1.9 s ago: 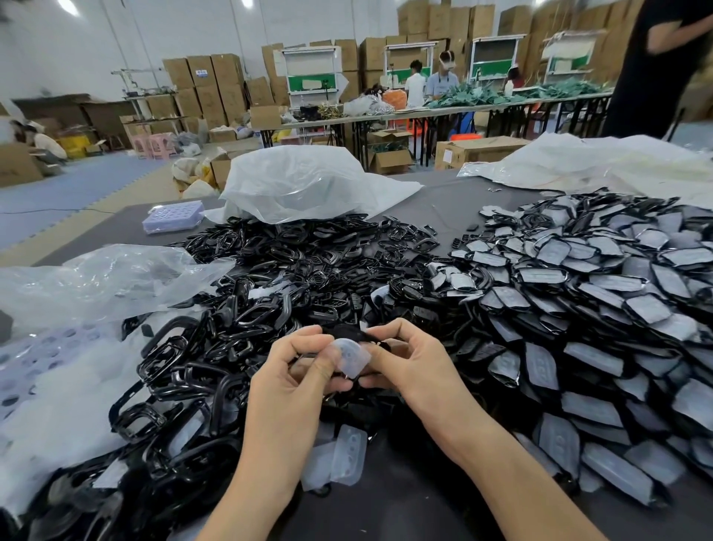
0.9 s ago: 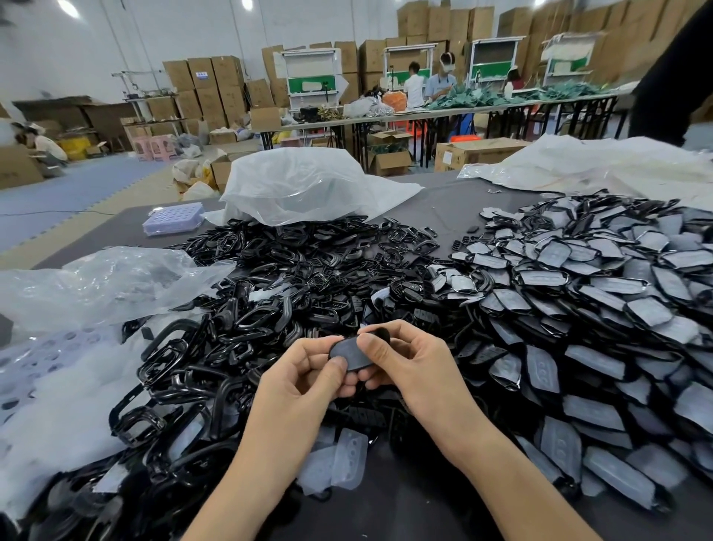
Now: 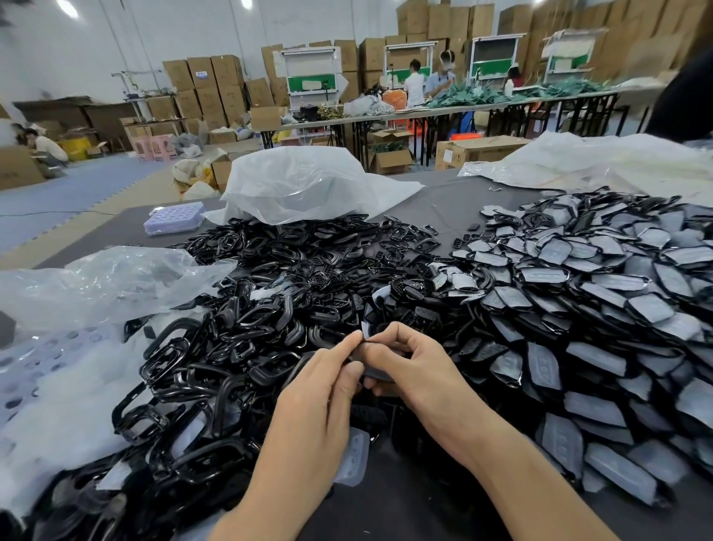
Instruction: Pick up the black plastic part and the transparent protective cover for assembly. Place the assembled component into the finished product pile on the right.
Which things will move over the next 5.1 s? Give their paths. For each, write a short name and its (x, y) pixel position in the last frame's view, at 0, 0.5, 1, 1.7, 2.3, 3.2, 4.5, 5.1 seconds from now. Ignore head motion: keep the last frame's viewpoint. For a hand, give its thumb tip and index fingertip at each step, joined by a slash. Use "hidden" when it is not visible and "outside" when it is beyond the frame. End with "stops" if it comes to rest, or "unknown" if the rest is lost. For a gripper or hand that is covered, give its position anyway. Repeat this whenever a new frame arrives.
black plastic shell: (373, 366) (389, 347) (350, 358) hidden hidden hidden hidden hidden
translucent protective cover: (375, 370) (389, 349) (349, 360) hidden hidden hidden hidden hidden
black plastic shell: hidden hidden hidden hidden hidden (379, 355) (350, 346) (342, 360)
left hand: (358, 365)/(370, 331) (380, 390)/(406, 361) (327, 355)/(337, 357) (357, 399)/(341, 376) (340, 372)/(334, 339) (317, 351)/(321, 312) (340, 355)/(337, 346) (336, 361)/(337, 342)
right hand: (356, 351)/(366, 355) (377, 332)/(405, 346) (356, 361)/(343, 339) (420, 304)/(422, 259) (363, 360)/(352, 346) (383, 325)/(377, 322) (363, 336)/(350, 321) (354, 345)/(339, 338)

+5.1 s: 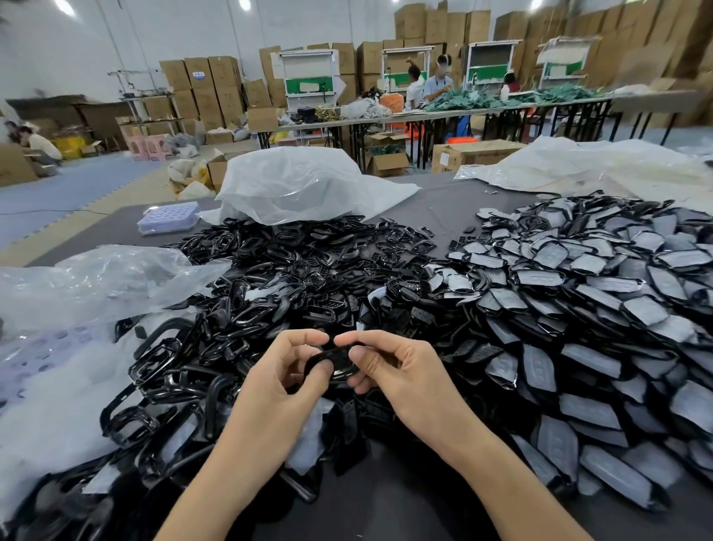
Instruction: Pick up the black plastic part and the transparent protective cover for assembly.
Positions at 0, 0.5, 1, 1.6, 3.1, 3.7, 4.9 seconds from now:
black plastic shell: (335, 361) (372, 338) (333, 354) (349, 334) (344, 355) (355, 355) (354, 362)
translucent protective cover: hidden (312, 412) (325, 390) (340, 364) (335, 361) (346, 361) (352, 365)
left hand: (330, 363)/(331, 343) (325, 411)/(318, 393) (319, 360)/(343, 361) (325, 364)/(338, 358) (324, 361)/(334, 354) (324, 371)/(350, 353) (334, 368)/(335, 358)
right hand: (348, 347)/(332, 339) (368, 338)/(369, 324) (333, 357)/(332, 345) (361, 339)/(355, 326) (345, 348)/(336, 343) (345, 355)/(341, 344) (347, 355)/(352, 353)

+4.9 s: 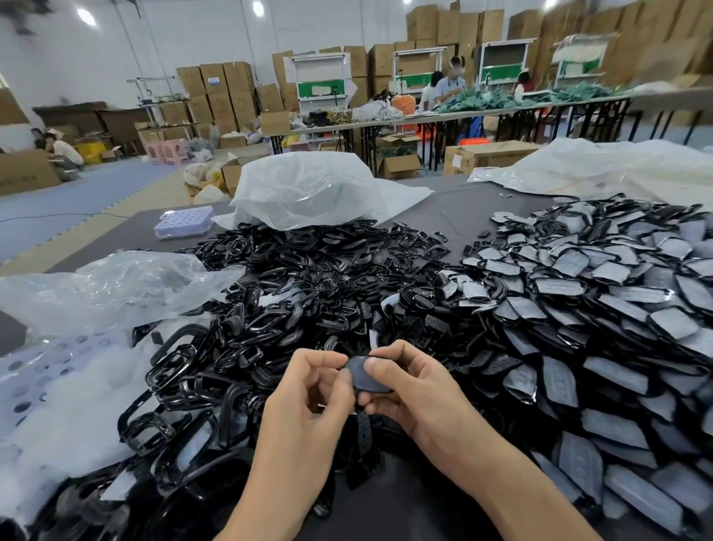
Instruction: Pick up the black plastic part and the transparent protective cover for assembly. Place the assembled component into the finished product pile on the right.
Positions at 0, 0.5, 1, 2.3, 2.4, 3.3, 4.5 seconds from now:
black plastic shell: (369, 373) (390, 377) (395, 370) hidden hidden hidden hidden
translucent protective cover: (367, 376) (393, 380) (397, 373) hidden hidden hidden hidden
left hand: (349, 378)/(350, 369) (375, 404)/(395, 390) (359, 378)/(377, 367) (352, 417)/(334, 384) (347, 410)/(335, 393) (359, 386)/(359, 345) (344, 377)/(359, 352)
right hand: (362, 365)/(367, 362) (372, 356)/(393, 365) (378, 354)/(402, 364) (369, 371)/(365, 337) (370, 368)/(360, 350) (387, 342)/(378, 357) (383, 374)/(396, 370)

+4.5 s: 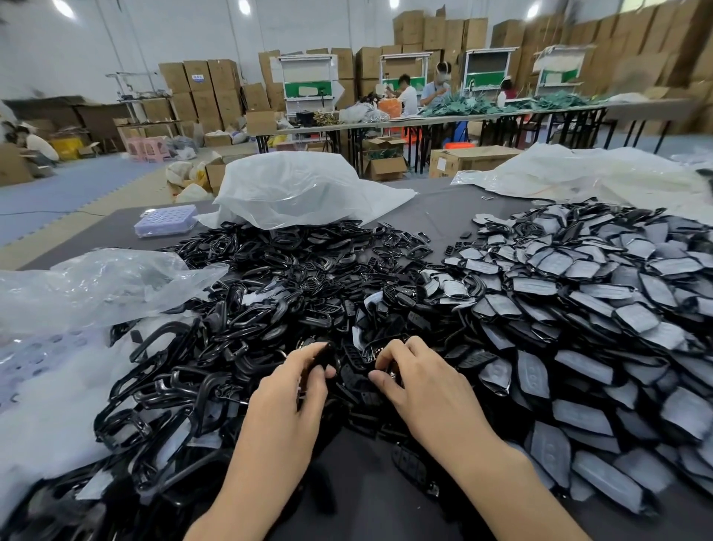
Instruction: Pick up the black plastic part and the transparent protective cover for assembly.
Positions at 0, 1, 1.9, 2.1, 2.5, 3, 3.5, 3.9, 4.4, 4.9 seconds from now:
black plastic shell: hidden (379, 352) (364, 348) (350, 358) (347, 368) (345, 365) (346, 372) (381, 351) (362, 350) (372, 344)
flat black plastic insert: hidden hidden (337, 351) (339, 355) (344, 369) (343, 366) hidden hidden hidden hidden
left hand: (325, 372)/(341, 347) (304, 346)/(311, 347) (320, 355)/(326, 360) (325, 365)/(325, 371) (335, 379)/(339, 357) (333, 372)/(339, 350) (335, 376)/(341, 357) (339, 411)/(335, 414) (324, 373)/(330, 349) (323, 373)/(332, 349)
right hand: (365, 370)/(378, 365) (375, 338)/(376, 332) (373, 349)/(358, 333) (361, 355)/(349, 331) (365, 345)/(352, 337) (351, 358)/(349, 337) (343, 373)/(342, 363) (369, 350)/(369, 345) (360, 349)/(358, 340) (368, 341)/(369, 333)

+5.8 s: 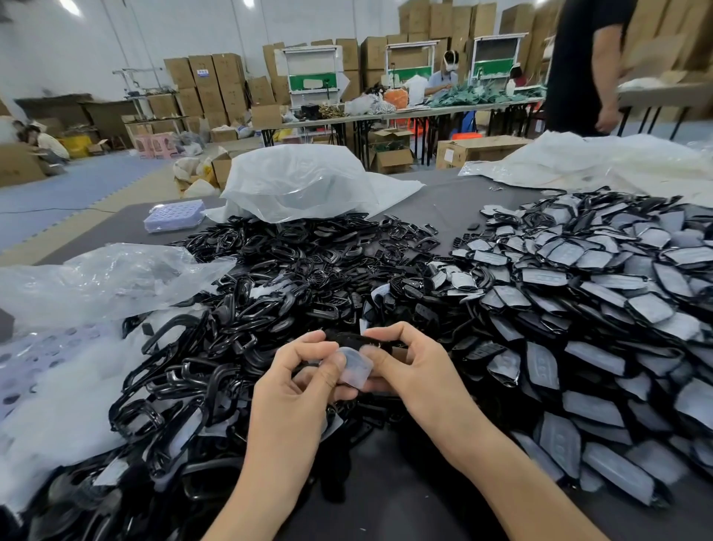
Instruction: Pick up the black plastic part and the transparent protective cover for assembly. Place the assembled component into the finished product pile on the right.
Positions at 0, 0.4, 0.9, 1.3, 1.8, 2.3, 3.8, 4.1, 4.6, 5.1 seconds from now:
black plastic shell: (351, 341) (332, 353) (356, 354) (362, 354) (361, 354) (359, 351) (384, 363) (353, 365) (360, 353) hidden
translucent protective cover: (353, 367) (339, 359) (350, 357) (352, 358) (352, 357) (356, 353) (384, 365) (353, 367) (361, 353) hidden
left hand: (338, 359)/(339, 355) (327, 353)/(325, 338) (332, 356)/(340, 343) (325, 357)/(343, 343) (338, 360)/(346, 350) (337, 358)/(344, 360) (341, 367)/(354, 351) (335, 360)/(342, 360) (337, 361)/(342, 344) (385, 426)/(370, 389)
right hand: (361, 346)/(361, 337) (352, 347)/(342, 338) (360, 344)/(352, 339) (358, 342)/(359, 338) (352, 350)/(349, 337) (371, 338)/(354, 338) (367, 343)/(387, 350) (346, 357)/(342, 351) (373, 351)/(352, 344) (464, 279)/(475, 243)

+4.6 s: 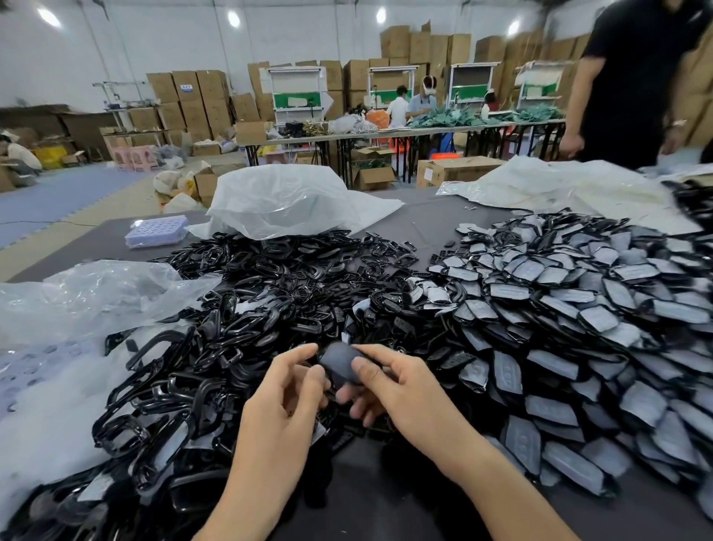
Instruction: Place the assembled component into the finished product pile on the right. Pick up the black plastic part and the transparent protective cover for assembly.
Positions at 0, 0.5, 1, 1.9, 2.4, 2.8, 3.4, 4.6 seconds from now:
black plastic shell: hidden hidden hidden (395, 337) (368, 351) (337, 364) (341, 363) (326, 377)
flat black plastic insert: hidden hidden hidden (327, 363) (330, 367) (330, 364) (334, 364) (321, 378)
left hand: (320, 371)/(324, 355) (365, 433)/(351, 398) (329, 399)/(324, 392) (329, 369)/(336, 337) (327, 365)/(338, 346) (323, 365)/(323, 361) (309, 360)/(315, 351) (301, 382)/(322, 361)
right hand: (353, 362)/(334, 355) (436, 294)/(445, 260) (351, 365)/(357, 341) (392, 329)/(396, 309) (354, 354)/(353, 333) (348, 358)/(336, 351) (344, 361)/(342, 352) (325, 375)/(329, 370)

